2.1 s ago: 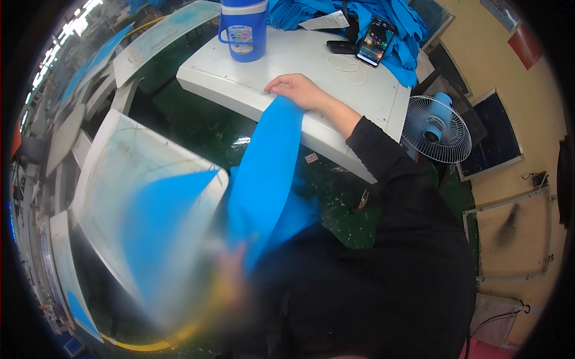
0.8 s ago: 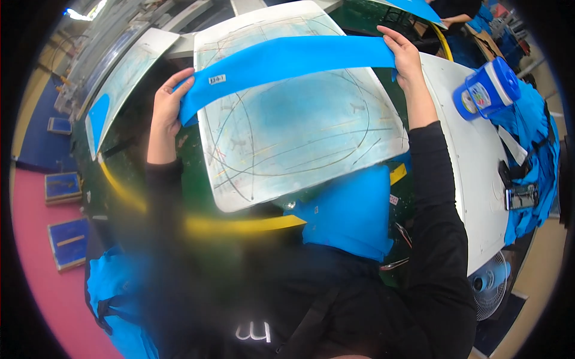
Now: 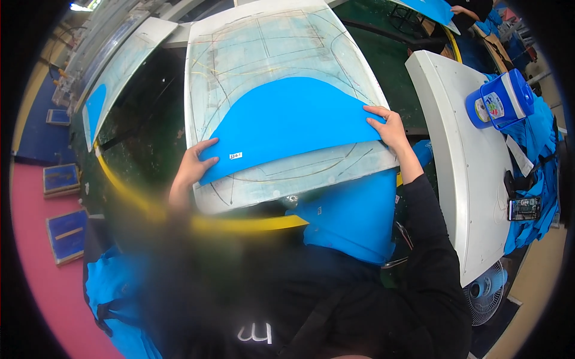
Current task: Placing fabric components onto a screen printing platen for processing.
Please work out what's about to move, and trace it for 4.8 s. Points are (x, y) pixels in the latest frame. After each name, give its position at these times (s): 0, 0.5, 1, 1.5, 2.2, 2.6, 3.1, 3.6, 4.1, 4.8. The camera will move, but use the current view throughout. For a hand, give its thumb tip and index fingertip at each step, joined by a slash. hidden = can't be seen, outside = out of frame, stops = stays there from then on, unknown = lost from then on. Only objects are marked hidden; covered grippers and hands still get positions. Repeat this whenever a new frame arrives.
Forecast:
blue fabric sleeve panel: (289, 118) (289, 121) (295, 122) (291, 122) (308, 120) stops
blue fabric sleeve panel: hidden hidden hidden hidden hidden (355, 209) (358, 213) (373, 226) (370, 220) (380, 209)
left hand: (217, 161)/(217, 141) (217, 164)/(217, 143) (218, 165)/(217, 144) (215, 168)/(209, 145) (263, 200)/(261, 188) (310, 197)/(311, 192) (304, 199)/(302, 192) (302, 199)/(300, 185) (297, 208)/(300, 204) (274, 202)/(283, 202)
right hand: (368, 122)/(365, 110) (369, 127)/(365, 115) (369, 126)/(365, 115) (369, 130)/(367, 115) (398, 185)/(399, 178) (384, 208)/(380, 208) (389, 218)/(384, 223) (401, 221)/(394, 224) (431, 231)/(415, 228) (459, 186)/(456, 169)

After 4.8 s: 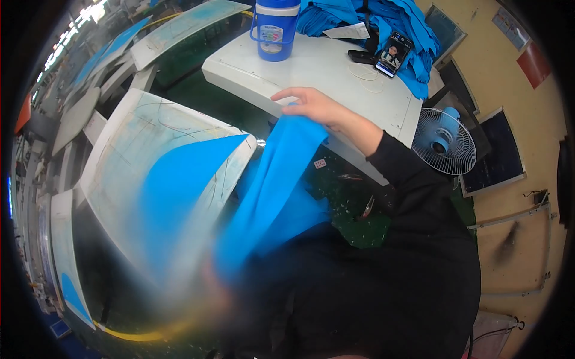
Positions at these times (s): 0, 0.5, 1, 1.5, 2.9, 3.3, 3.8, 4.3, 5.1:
blue fabric sleeve panel: (270, 188) (270, 166) (248, 177) (204, 189) (176, 187) (179, 188) (179, 188) (181, 182) (181, 182)
left hand: (210, 253)/(219, 248) (193, 249)/(204, 242) (176, 254)/(181, 247) (158, 271)/(137, 258) (164, 253)/(153, 239) (167, 256)/(155, 241) (168, 256)/(154, 241) (166, 267)/(150, 255) (193, 258)/(173, 256)
right hand: (286, 114)/(276, 106) (286, 94)/(275, 96) (284, 103)/(274, 101) (263, 85)/(255, 84) (223, 135)/(213, 130) (230, 137)/(219, 131) (230, 141)/(220, 134) (237, 136)/(225, 128) (305, 169)/(302, 166)

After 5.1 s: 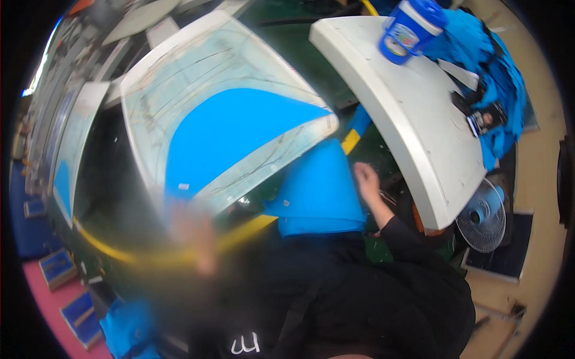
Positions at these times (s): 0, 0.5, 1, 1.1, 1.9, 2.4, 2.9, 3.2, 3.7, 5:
blue fabric sleeve panel: (319, 188) (326, 188) (322, 190) (327, 191) (344, 185) (360, 174) (351, 171) (324, 165) (329, 162) (302, 166)
left hand: (205, 212)/(184, 202) (285, 217)/(288, 201) (283, 215)/(282, 201) (284, 210)/(282, 197) (289, 208)/(288, 192) (285, 202)/(296, 199) (260, 195)/(266, 185) (233, 200)/(243, 192) (254, 199)/(260, 194) (198, 208)/(210, 199)
right hand: (354, 173)/(351, 168) (357, 184)/(355, 189) (349, 182)/(352, 185) (354, 176)/(353, 185) (390, 172)/(366, 166) (411, 158)/(385, 149) (424, 140)/(392, 132) (376, 96)/(368, 99) (372, 108)/(368, 112) (378, 112)/(368, 101)

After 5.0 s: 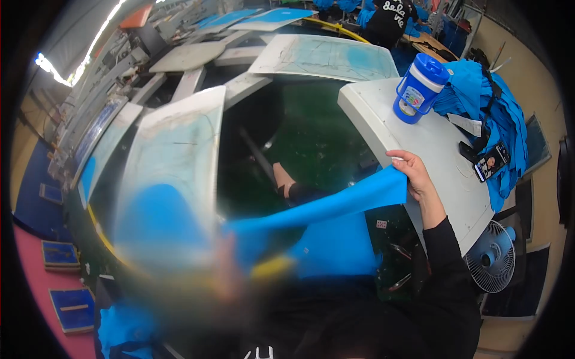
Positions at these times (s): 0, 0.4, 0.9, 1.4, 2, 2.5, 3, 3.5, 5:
blue fabric sleeve panel: (323, 208) (279, 162) (246, 135) (255, 170) (256, 176) (254, 176) (259, 173) stops
left hand: (228, 232)/(240, 228) (188, 170)/(199, 173) (182, 161)/(185, 163) (203, 207)/(203, 211) (205, 214)/(204, 218) (203, 215)/(197, 213) (269, 181)/(257, 161) (233, 212)/(213, 197) (297, 248)/(297, 235)
right hand: (391, 164)/(384, 155) (365, 115)/(359, 109) (313, 109)/(310, 102) (319, 152)/(313, 143) (321, 159)/(316, 150) (325, 161)/(317, 151) (300, 176)/(288, 163) (290, 168)/(290, 147) (383, 225)/(381, 227)

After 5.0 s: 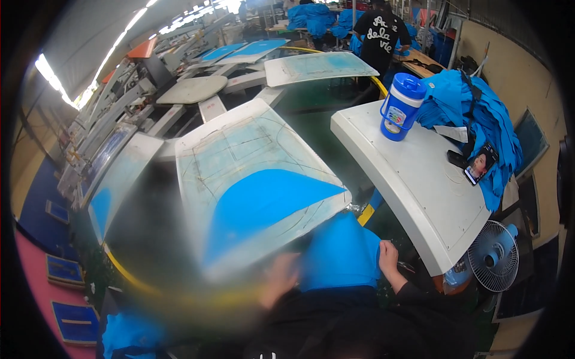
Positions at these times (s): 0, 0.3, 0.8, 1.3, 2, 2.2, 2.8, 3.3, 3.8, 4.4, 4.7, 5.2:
blue fabric sleeve panel: (343, 253) (341, 251) (357, 238) (337, 248) (300, 239) (299, 235) (282, 202) (249, 149) (262, 198) (266, 204) stops
left hand: (299, 268)/(298, 255) (325, 257)/(319, 239) (313, 265)/(313, 266) (273, 271)/(279, 262) (208, 249)/(219, 240) (199, 250)/(211, 241) (183, 225)/(196, 220) (175, 175)/(181, 175) (208, 227)/(209, 230) (213, 235)/(211, 238) (213, 235)/(211, 238) (206, 246)/(198, 248)
right hand: (381, 243)/(381, 245) (365, 238)/(362, 244) (399, 204)/(391, 187) (397, 200)/(396, 182) (380, 199)/(375, 189) (379, 198)/(374, 188) (368, 149)/(364, 140) (310, 118)/(308, 110) (319, 175)/(314, 168) (327, 185)/(323, 178) (327, 186)/(323, 178) (345, 188)/(337, 181)

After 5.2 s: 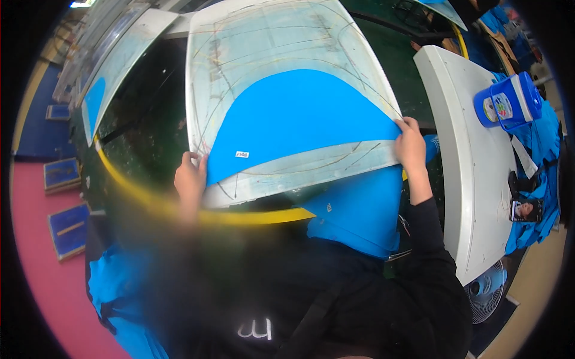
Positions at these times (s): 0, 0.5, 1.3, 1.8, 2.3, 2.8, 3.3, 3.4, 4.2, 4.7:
blue fabric sleeve panel: hidden (350, 218) (364, 198) (373, 212) (367, 225) (375, 216) (341, 202) (336, 208) (338, 213) (337, 201)
left hand: (206, 157)/(196, 158) (277, 145)/(259, 119) (308, 209)/(311, 195) (314, 217)/(320, 204) (309, 223)/(308, 194) (266, 216)/(277, 198) (197, 186)/(218, 174) (195, 184)/(214, 173) (186, 183)/(202, 171) (175, 185)/(190, 170)
right hand: (402, 135)/(397, 121) (341, 143)/(346, 118) (396, 213)/(393, 215) (394, 218)/(397, 220) (446, 258)/(420, 256) (480, 231)/(462, 225) (446, 225)/(451, 193) (445, 220)/(448, 194) (437, 212)/(436, 189) (447, 218)/(445, 201)

